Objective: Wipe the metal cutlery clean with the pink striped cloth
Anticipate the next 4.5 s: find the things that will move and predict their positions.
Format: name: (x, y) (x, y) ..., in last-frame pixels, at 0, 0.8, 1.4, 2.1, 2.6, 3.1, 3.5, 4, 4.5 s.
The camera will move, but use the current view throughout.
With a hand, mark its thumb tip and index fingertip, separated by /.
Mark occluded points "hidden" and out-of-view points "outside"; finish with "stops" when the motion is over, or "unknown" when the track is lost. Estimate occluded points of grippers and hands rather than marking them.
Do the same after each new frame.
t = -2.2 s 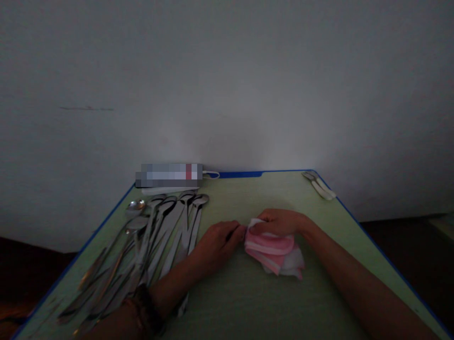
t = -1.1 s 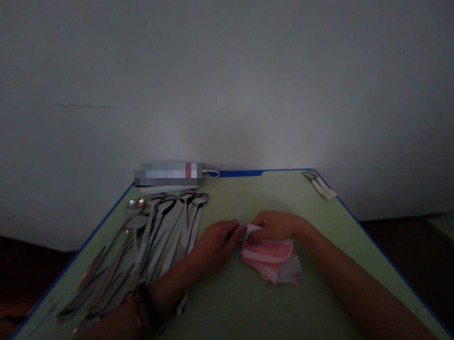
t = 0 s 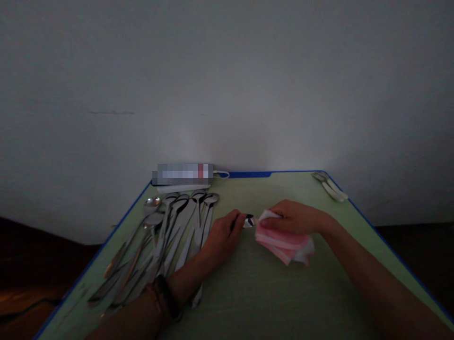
pink and white striped cloth: (284, 242) (281, 233) (275, 235) (274, 232) (272, 230) (264, 233) (268, 230) (266, 248) (289, 234)
white-handled fork: (254, 222) (254, 210) (246, 212) (247, 210) (246, 210) (247, 206) (253, 209) (249, 221) (241, 209)
left hand: (246, 218)/(243, 230) (238, 207)/(238, 226) (220, 204)/(229, 226) (224, 206)/(235, 201) (225, 206)/(234, 201) (222, 206)/(238, 202) (229, 206)/(238, 226) (242, 215)/(241, 234) (217, 196)/(217, 220)
right hand: (262, 227)/(274, 234) (265, 213)/(268, 223) (257, 214)/(260, 226) (259, 207)/(262, 221) (259, 207)/(260, 218) (250, 224)/(255, 228) (256, 222)/(262, 218) (254, 236)/(260, 238) (273, 219)/(277, 229)

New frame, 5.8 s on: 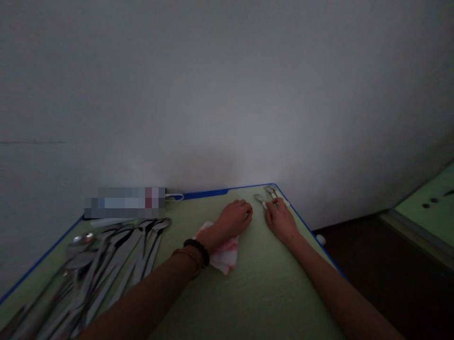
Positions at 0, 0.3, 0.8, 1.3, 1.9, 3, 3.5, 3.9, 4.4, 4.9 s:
pink and white striped cloth: (223, 253) (223, 253) (223, 253) (223, 253) (223, 253) (182, 241) stops
white-handled fork: (265, 205) (267, 200) (267, 194) (269, 193) (270, 200) stops
left hand: (250, 214)/(252, 215) (257, 209)/(260, 201) (259, 209)/(261, 201) (258, 210)/(260, 202) (235, 218)/(241, 214) (111, 256)/(117, 247) (100, 263)/(78, 272) (75, 274)/(72, 267) (87, 264)/(101, 248) (97, 250)/(96, 252)
right hand: (268, 210)/(266, 204) (267, 208)/(264, 204) (268, 204)/(266, 199) (267, 205)/(268, 196) (257, 215)/(251, 205) (171, 249)/(173, 239) stops

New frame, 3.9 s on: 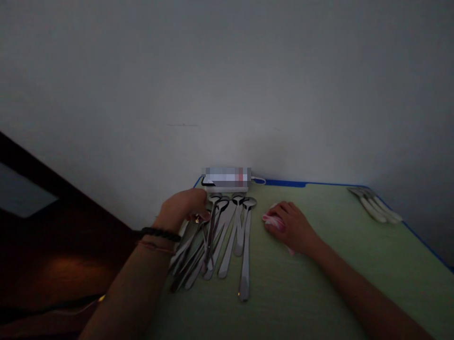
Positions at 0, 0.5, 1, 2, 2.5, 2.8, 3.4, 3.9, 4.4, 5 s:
pink and white striped cloth: (275, 223) (274, 222) (275, 223) (298, 211) (322, 226) (307, 220) (307, 217) (288, 224) (299, 219) (303, 218)
round-bowled metal spoon: hidden hidden hidden hidden (280, 232) (274, 229) (286, 217) (277, 216) stops
left hand: (206, 219)/(203, 214) (212, 214)/(215, 206) (218, 207)/(215, 208) (252, 224)/(247, 225) (284, 230)/(282, 237) (279, 226)/(277, 233) (291, 222)/(293, 226) (281, 216)/(285, 226) (281, 216)/(286, 219) (281, 216)/(282, 222)
right hand: (269, 227)/(268, 218) (270, 227)/(269, 218) (270, 226)/(268, 217) (302, 196)/(294, 203) (327, 207)/(317, 206) (315, 230)/(305, 216) (311, 205)/(305, 207) (293, 234)/(289, 218) (318, 209)/(314, 196) (320, 238)/(309, 225)

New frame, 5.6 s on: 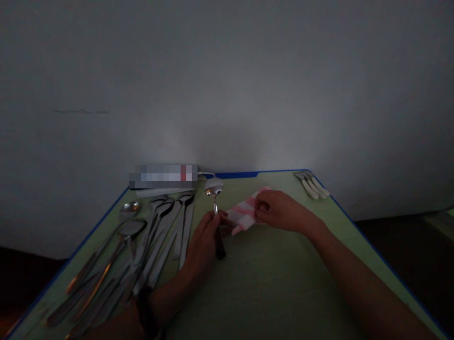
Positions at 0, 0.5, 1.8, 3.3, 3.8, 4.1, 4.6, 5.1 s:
pink and white striped cloth: (245, 212) (249, 212) (256, 211) (261, 213) (263, 215) stops
round-bowled metal spoon: (216, 217) (227, 219) (225, 219) (225, 218) (229, 223) (227, 222) (229, 219) (238, 220)
left hand: (221, 216)/(227, 220) (231, 222)/(238, 220) (232, 222)/(236, 231) (229, 218)/(236, 217) (234, 222)/(239, 218) (232, 220)/(239, 220) (234, 222)/(240, 230) (238, 223)/(242, 222)
right hand: (260, 213)/(259, 214) (259, 209)/(259, 212) (281, 213)/(282, 218) (288, 209)/(281, 205) (288, 210)/(284, 210) (293, 208)/(291, 209) (292, 209)/(288, 209) (289, 210)/(281, 208)

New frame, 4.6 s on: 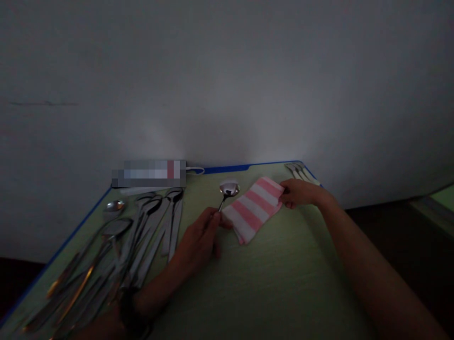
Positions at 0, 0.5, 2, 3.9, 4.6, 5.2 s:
pink and white striped cloth: (254, 209) (256, 209) (255, 224) (235, 203) (239, 197) (243, 190)
round-bowled metal spoon: (216, 214) (225, 214) (226, 215) (224, 232) (228, 223) (229, 212)
left hand: (221, 217)/(228, 224) (225, 218)/(231, 216) (227, 219)/(232, 226) (230, 230)/(232, 239) (228, 232)/(236, 223) (225, 224)/(233, 223)
right hand: (282, 201)/(279, 201) (279, 202)/(272, 201) (262, 208)/(257, 199) (239, 201)/(236, 188) (240, 196)/(239, 186) (255, 175)/(243, 182)

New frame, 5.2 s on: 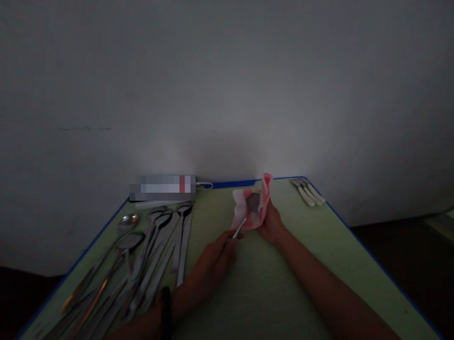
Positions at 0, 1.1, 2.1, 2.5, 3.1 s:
round-bowled metal spoon: (239, 229) (239, 233) (230, 222) (240, 234) (236, 233)
left hand: (236, 240)/(242, 239) (240, 245)/(234, 269) (228, 231)/(227, 254) (240, 246)/(232, 266) (237, 242)/(231, 265)
right hand: (263, 192)/(252, 198) (253, 198)/(248, 198) (261, 194)/(254, 191) (259, 193)/(248, 192) (252, 201)/(250, 197)

